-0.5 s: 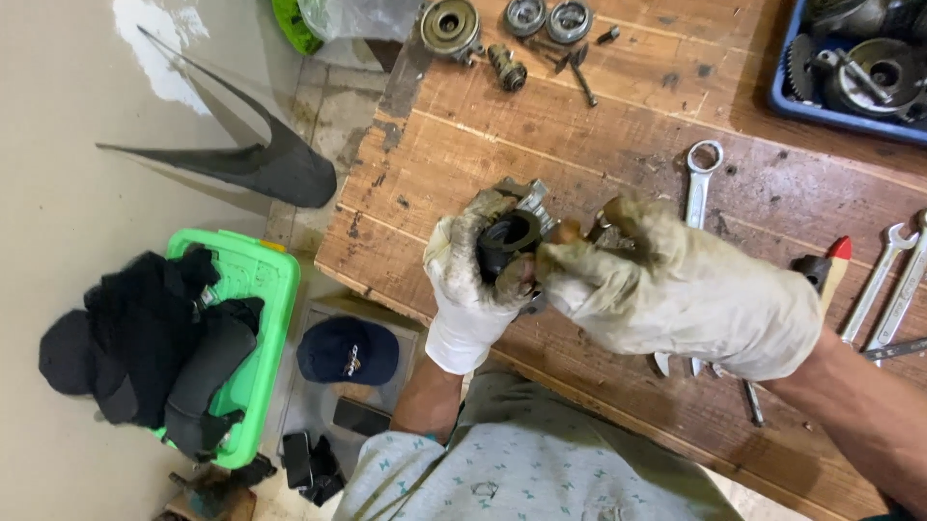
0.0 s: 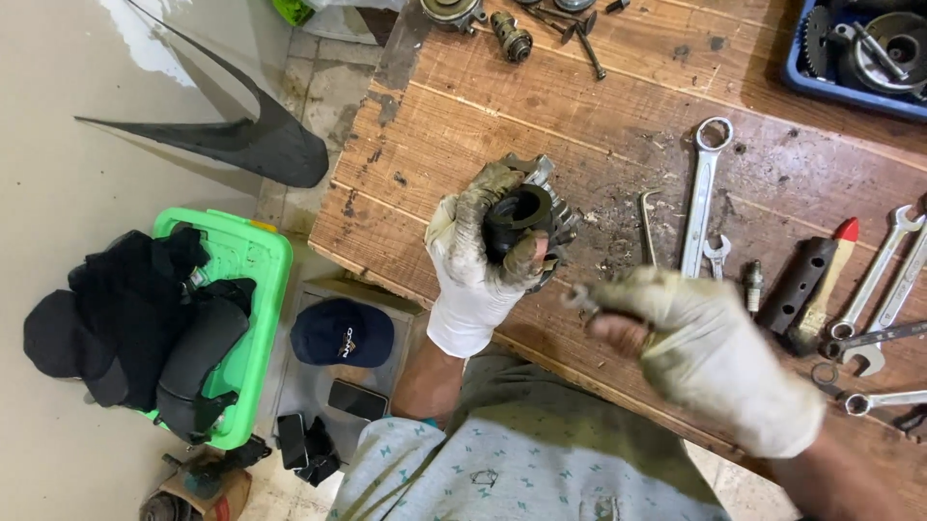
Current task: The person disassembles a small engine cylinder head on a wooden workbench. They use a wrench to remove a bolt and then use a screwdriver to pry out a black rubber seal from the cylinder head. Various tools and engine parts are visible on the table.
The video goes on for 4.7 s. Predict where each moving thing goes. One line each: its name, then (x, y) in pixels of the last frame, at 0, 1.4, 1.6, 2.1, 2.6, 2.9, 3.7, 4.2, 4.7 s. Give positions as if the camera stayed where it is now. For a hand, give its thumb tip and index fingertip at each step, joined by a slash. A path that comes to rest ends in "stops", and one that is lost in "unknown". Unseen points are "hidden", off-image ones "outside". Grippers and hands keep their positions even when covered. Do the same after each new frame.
small silver open-end wrench: (584, 301) (586, 270) (572, 336) (526, 345) (531, 331) (518, 346) (525, 337) (531, 327) (526, 335)
left hand: (546, 236)/(519, 175) (546, 237)/(513, 172) (545, 242)/(509, 175) (539, 253)/(520, 177) (537, 251)/(514, 178) (535, 255)/(507, 185) (533, 248)/(499, 179) (532, 247)/(505, 186) (529, 250)/(503, 185)
right hand: (590, 342)/(574, 306) (636, 270)/(615, 240) (532, 320)/(551, 277) (553, 316)/(528, 285) (509, 332)/(536, 262) (545, 330)/(533, 280) (558, 317)/(546, 267) (519, 307)/(545, 284) (559, 313)/(551, 279)

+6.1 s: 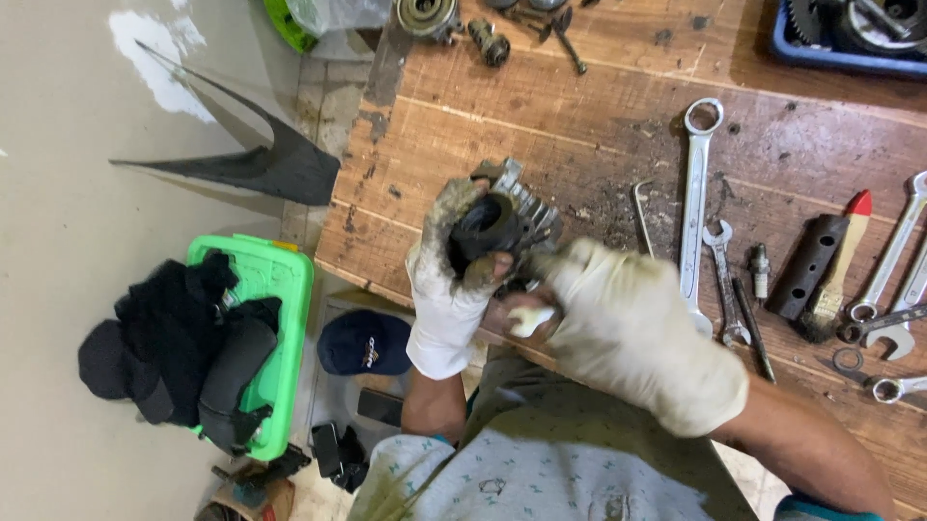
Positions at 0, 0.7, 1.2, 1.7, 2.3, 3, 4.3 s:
small silver open-end wrench: (532, 318) (510, 326) (515, 320) (521, 324) (519, 325) (532, 316) (523, 325)
right hand: (518, 305)/(511, 255) (523, 307)/(538, 285) (491, 318)/(532, 289) (493, 314)/(540, 292) (497, 325)/(525, 280) (505, 311)/(524, 266) (494, 320)/(528, 280)

